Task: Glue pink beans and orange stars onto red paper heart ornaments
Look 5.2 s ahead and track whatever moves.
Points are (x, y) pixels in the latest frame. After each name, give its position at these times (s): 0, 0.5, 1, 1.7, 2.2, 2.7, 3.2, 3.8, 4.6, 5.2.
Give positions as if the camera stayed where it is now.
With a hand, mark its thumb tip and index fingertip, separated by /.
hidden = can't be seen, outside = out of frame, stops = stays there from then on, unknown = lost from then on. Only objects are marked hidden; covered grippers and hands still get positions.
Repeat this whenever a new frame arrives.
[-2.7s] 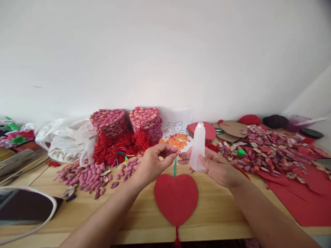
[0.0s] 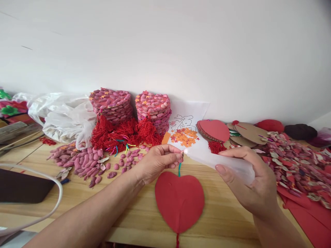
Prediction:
translucent white glue bottle: (222, 164) (221, 164) (225, 163) (223, 161) (224, 162) (220, 166) (219, 166) (218, 165) (228, 156) (235, 150)
pink bean: (182, 154) (182, 154) (182, 153) (182, 153) (181, 150) (182, 150) (181, 149) (181, 150) (180, 148) (180, 162)
left hand: (184, 156)/(180, 154) (185, 157)/(180, 156) (182, 153)/(179, 155) (183, 154)/(180, 156) (182, 152)/(180, 154) (182, 153)/(179, 152) (183, 152)/(179, 152) (181, 150)/(179, 151) (180, 150)/(177, 151) (179, 165)/(177, 164)

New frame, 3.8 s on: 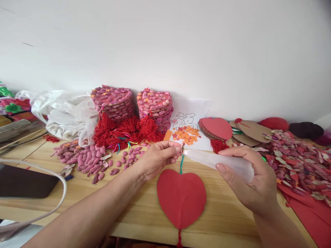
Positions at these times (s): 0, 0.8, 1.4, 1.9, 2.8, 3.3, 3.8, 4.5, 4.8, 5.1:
translucent white glue bottle: (221, 163) (232, 154) (239, 147) (220, 155) (206, 163) (206, 163) stops
pink bean: (183, 147) (182, 146) (182, 160) hidden hidden hidden hidden hidden (178, 174) (178, 173)
left hand: (183, 148)/(181, 149) (182, 147)/(179, 149) (181, 162)/(179, 161) (177, 175)/(176, 177) (177, 175)/(174, 180) (177, 175)/(176, 178) (175, 175)/(176, 179) (175, 176)/(177, 178) (173, 172)/(179, 170) (176, 173)/(181, 170)

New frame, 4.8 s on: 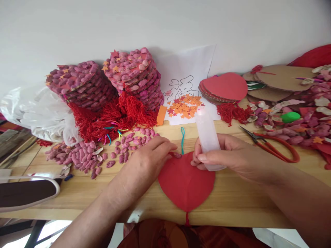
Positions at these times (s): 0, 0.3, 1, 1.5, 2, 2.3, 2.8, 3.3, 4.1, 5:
translucent white glue bottle: (209, 140) (208, 141) (207, 141) (207, 141) (209, 142) (209, 144) (209, 147) (207, 147) (211, 145) (221, 134)
pink bean: hidden hidden hidden (130, 170) (130, 170) (130, 170) (130, 170) (130, 170) (130, 170) (120, 172)
left hand: (171, 155)/(178, 151) (175, 155)/(180, 151) (175, 156)/(181, 154) (174, 155)/(181, 157) (166, 156)/(179, 148) (174, 172)/(182, 159) (179, 173)/(180, 159) (179, 172)/(178, 161) (179, 171)/(179, 160) (119, 175)/(122, 172)
right hand: (197, 158)/(198, 157) (197, 158)/(198, 157) (196, 158)/(196, 158) (195, 158)/(198, 158) (196, 160)/(197, 156) (195, 160)/(197, 156) (194, 155)/(197, 157) (192, 153)/(196, 156) (199, 161)/(198, 154) (208, 149)/(205, 143)

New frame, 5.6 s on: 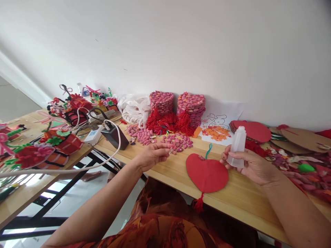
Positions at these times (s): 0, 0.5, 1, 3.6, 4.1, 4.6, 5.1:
translucent white glue bottle: (238, 148) (238, 148) (239, 147) (244, 148) (241, 155) (241, 152) (243, 146)
left hand: (171, 151)/(173, 147) (173, 156)/(176, 151) (168, 152)/(171, 151) (160, 140)/(163, 142) (157, 139)/(163, 137) (163, 141)/(165, 141) (173, 142)/(174, 144)
right hand: (227, 151)/(226, 152) (227, 152)/(226, 152) (228, 152)/(227, 152) (231, 153)/(230, 156) (232, 154)/(234, 158) (231, 154)/(232, 157) (228, 153)/(228, 155)

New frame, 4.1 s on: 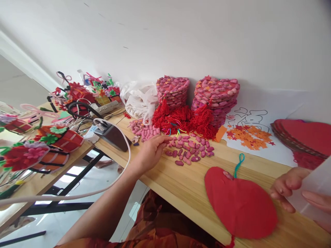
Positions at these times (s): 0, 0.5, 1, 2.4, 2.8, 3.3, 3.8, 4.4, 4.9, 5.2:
translucent white glue bottle: (315, 193) (317, 188) outside outside outside (323, 182) outside outside outside outside
pink bean: hidden hidden hidden (200, 142) (201, 144) (206, 145) (256, 148) (249, 152) stops
left hand: (165, 144)/(173, 140) (172, 147)/(175, 146) (187, 147)/(187, 150) (201, 145)/(195, 146) (200, 147)/(196, 149) (208, 145)/(202, 149) (261, 150)/(249, 153) (252, 154)/(244, 153) stops
right hand: (297, 189)/(293, 189) (293, 188)/(289, 187) (292, 188)/(284, 186) (305, 187)/(296, 188) (305, 190)/(293, 190) (309, 181)/(291, 183) outside outside outside (330, 195)/outside

